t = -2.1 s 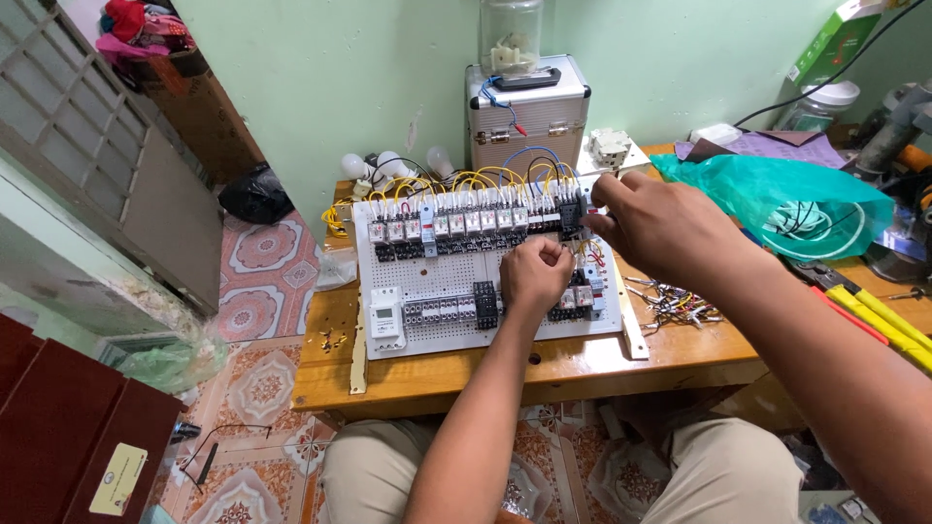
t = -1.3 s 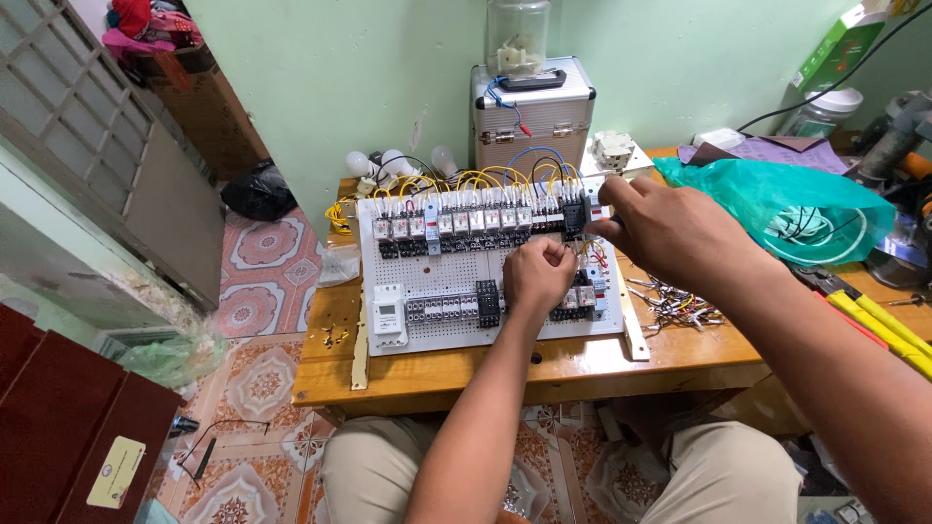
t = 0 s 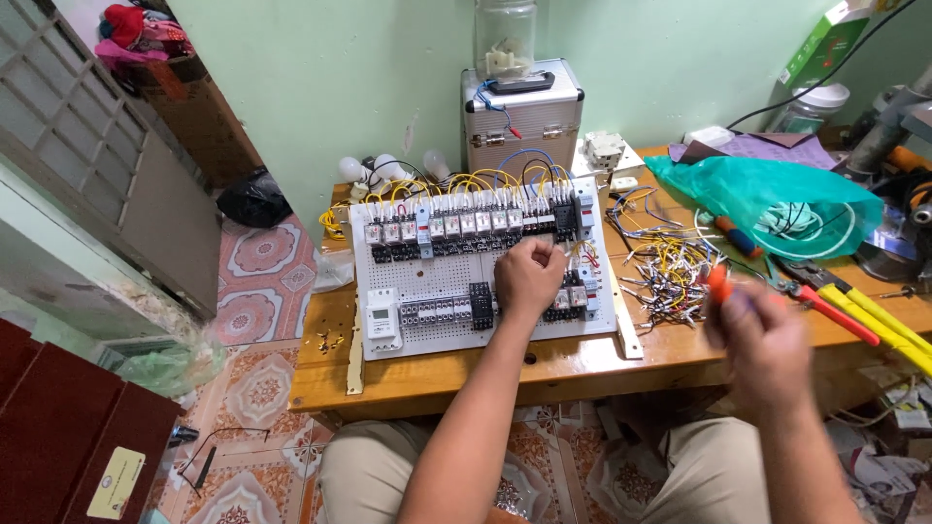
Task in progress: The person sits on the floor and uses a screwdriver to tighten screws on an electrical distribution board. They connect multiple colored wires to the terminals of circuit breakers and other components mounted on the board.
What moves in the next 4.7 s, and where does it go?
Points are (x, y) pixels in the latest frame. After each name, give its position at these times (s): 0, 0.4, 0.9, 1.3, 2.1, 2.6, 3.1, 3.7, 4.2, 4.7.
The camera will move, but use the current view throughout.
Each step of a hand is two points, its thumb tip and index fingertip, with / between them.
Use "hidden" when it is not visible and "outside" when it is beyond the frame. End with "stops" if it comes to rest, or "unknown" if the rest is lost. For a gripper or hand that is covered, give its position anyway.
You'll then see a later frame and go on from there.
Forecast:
orange and blue screwdriver: (718, 279) (734, 415) (746, 410) (741, 411) (719, 404) (694, 398) (634, 280) (607, 279) (597, 259) (585, 260)
short yellow wire: hidden hidden hidden (659, 241) (547, 257) (551, 245) (558, 251) stops
left hand: (558, 250)/(555, 256) (610, 250)/(608, 262) (671, 281)/(679, 284) (656, 246)/(654, 255) (539, 271)/(543, 254) (563, 251)/(546, 241) (553, 251)/(550, 231) (556, 263)/(558, 238) (550, 268)/(553, 245) (556, 264)/(557, 245)
right hand: (728, 297)/(715, 297) (755, 431)/(725, 413) (760, 425)/(734, 418) (761, 431)/(728, 415) (763, 418)/(715, 403) (713, 414)/(711, 403) (640, 293)/(653, 281) (607, 288)/(623, 281) (576, 264)/(621, 256) (595, 272)/(585, 253)

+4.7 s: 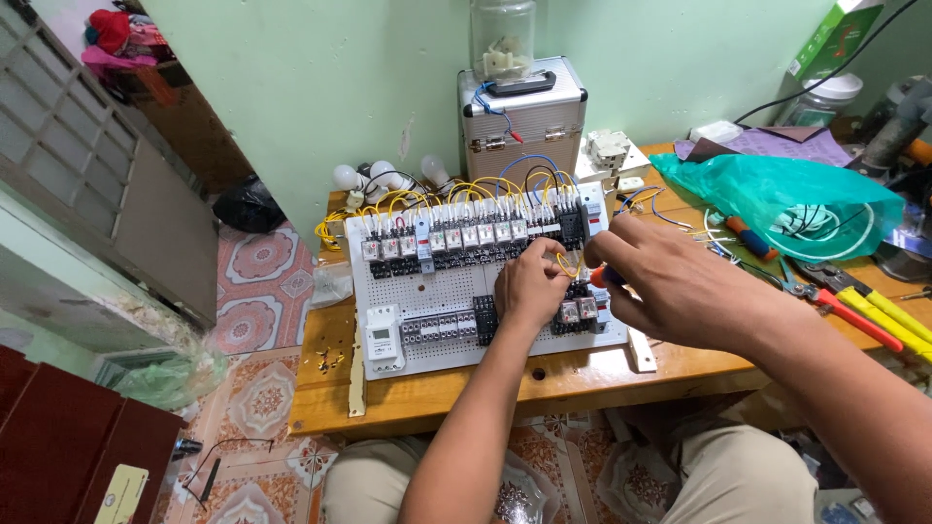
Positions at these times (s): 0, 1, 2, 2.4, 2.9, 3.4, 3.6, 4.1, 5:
orange and blue screwdriver: (600, 277) (601, 276) (603, 283) (602, 281) (602, 285) (603, 282) (601, 285) (621, 254) (611, 235)
short yellow wire: (565, 263) (574, 252) (566, 258) (561, 258) (560, 250) (560, 248) (557, 245) (558, 248) (562, 251)
left hand: (566, 274)/(565, 255) (557, 266)/(556, 251) (570, 263)/(559, 253) (582, 266)/(557, 253) (574, 253)/(560, 252) stops
right hand: (611, 290)/(599, 270) (606, 275)/(614, 261) (610, 289)/(608, 268) (608, 284)/(610, 267) (616, 294)/(609, 273) (609, 288)/(617, 275) (603, 288)/(617, 279) (614, 254)/(637, 253) (608, 240)/(620, 227)

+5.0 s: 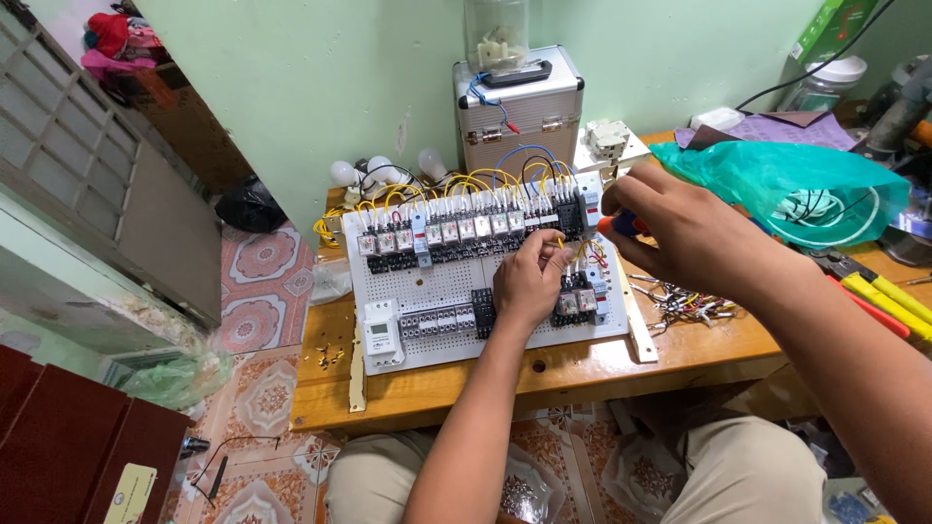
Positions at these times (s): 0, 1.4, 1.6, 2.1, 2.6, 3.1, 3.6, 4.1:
right hand: (605, 230)/(616, 217) (583, 237)/(591, 216) (624, 235)/(588, 222) (599, 222)/(604, 204) (598, 224)/(599, 201) (598, 229)/(604, 204) (608, 229)/(599, 205) (597, 229)/(610, 224)

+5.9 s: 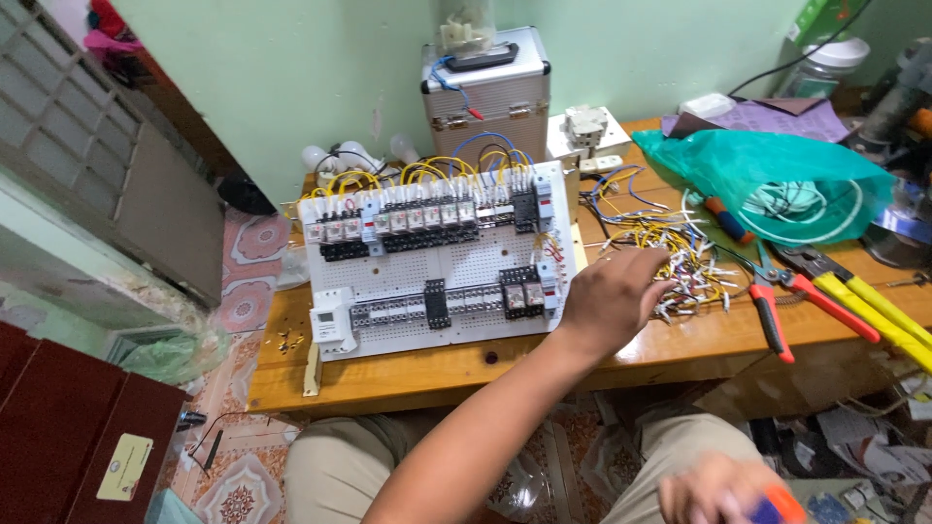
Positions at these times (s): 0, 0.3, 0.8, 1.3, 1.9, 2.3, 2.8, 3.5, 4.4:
orange and blue screwdriver: (772, 508) (664, 487) (685, 446) (565, 279) (541, 279) (542, 272) (554, 268) (541, 267) (527, 273)
left hand: (669, 284)/(663, 263) (652, 271)/(663, 269) (521, 228)/(516, 232) (531, 253)/(522, 250) (522, 251)/(520, 248) (521, 255)/(518, 250) stops
right hand: (735, 519)/(727, 512) (668, 453)/(655, 423) (741, 442)/(709, 415) (567, 286)/(585, 274) (532, 279)/(552, 269) (542, 273)/(555, 255) (548, 271)/(562, 255) (546, 284)/(548, 275) (536, 280)/(531, 272)

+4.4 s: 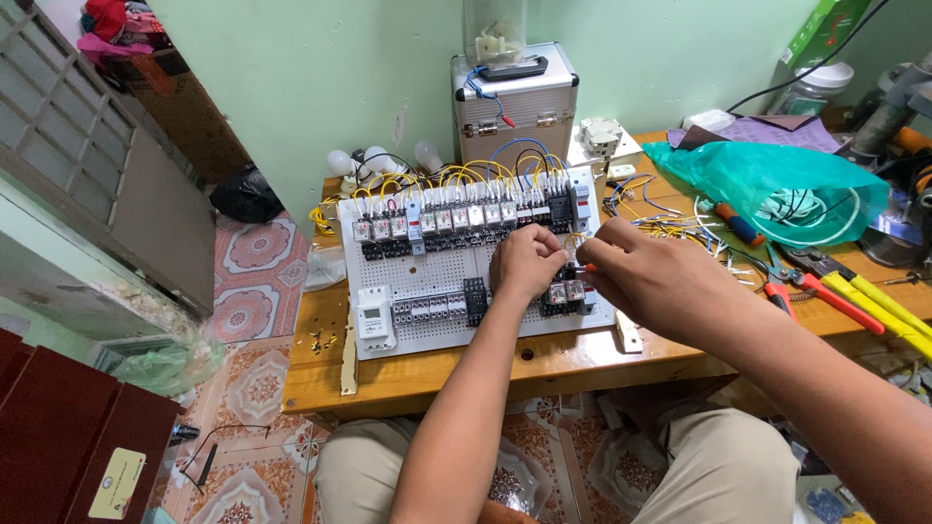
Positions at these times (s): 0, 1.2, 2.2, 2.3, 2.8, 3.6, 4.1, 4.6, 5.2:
orange and blue screwdriver: (590, 268) (598, 259) (600, 259) (598, 262) (595, 257) (591, 257) (586, 262) (590, 259) (643, 217)
left hand: (565, 259)/(558, 251) (562, 250)/(558, 245) (564, 250)/(563, 248) (564, 250)/(563, 248) (562, 250)/(562, 249) (564, 251)/(563, 250) (563, 249)/(563, 249) (561, 250)/(561, 250) (542, 239)/(543, 247)
right hand: (599, 274)/(593, 267) (604, 264)/(607, 254) (601, 265)/(605, 247) (600, 271)/(605, 248) (595, 259)/(600, 245) (598, 264)/(599, 246) (592, 264)/(606, 257) (595, 263)/(604, 255) (641, 213)/(666, 202)

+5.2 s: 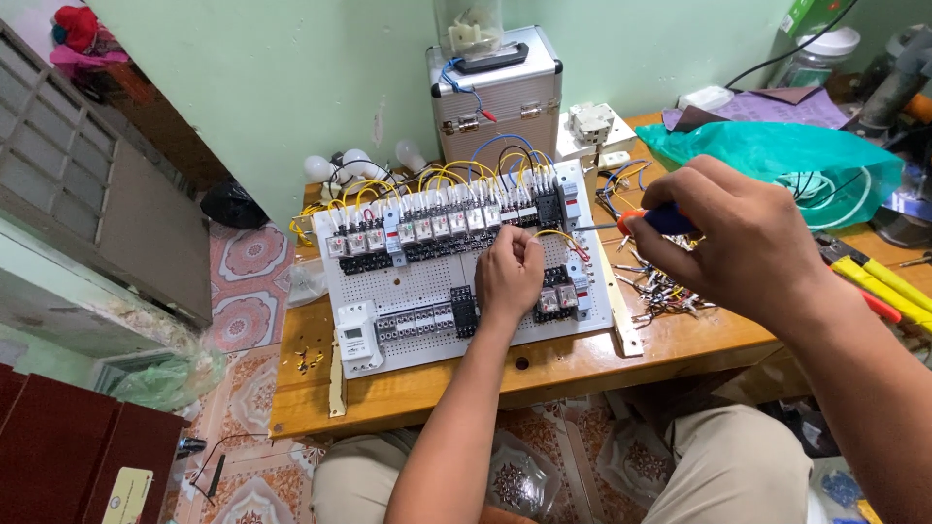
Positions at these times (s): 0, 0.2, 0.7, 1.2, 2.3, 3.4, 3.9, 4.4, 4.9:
orange and blue screwdriver: (631, 223) (624, 221) (607, 214) (591, 212) hidden (592, 207) (586, 206) (580, 206) (574, 206)
short yellow wire: (558, 234) (557, 239) (552, 235) (559, 238) (540, 242) stops
left hand: (530, 242)/(532, 250) (532, 251)/(532, 259) (525, 244)/(526, 256) (540, 248)/(541, 248) (563, 238)/(565, 245) (551, 243)/(550, 247) (551, 246)/(551, 248) (548, 245)/(548, 249) (549, 241)/(548, 241)
right hand: (629, 218)/(656, 205) (623, 220)/(648, 202) (607, 210)/(628, 200) (592, 215)/(596, 198) (569, 205)/(551, 187) (583, 212)/(577, 183) (577, 201)/(587, 178) (584, 204)/(588, 177) (583, 214)/(586, 186)

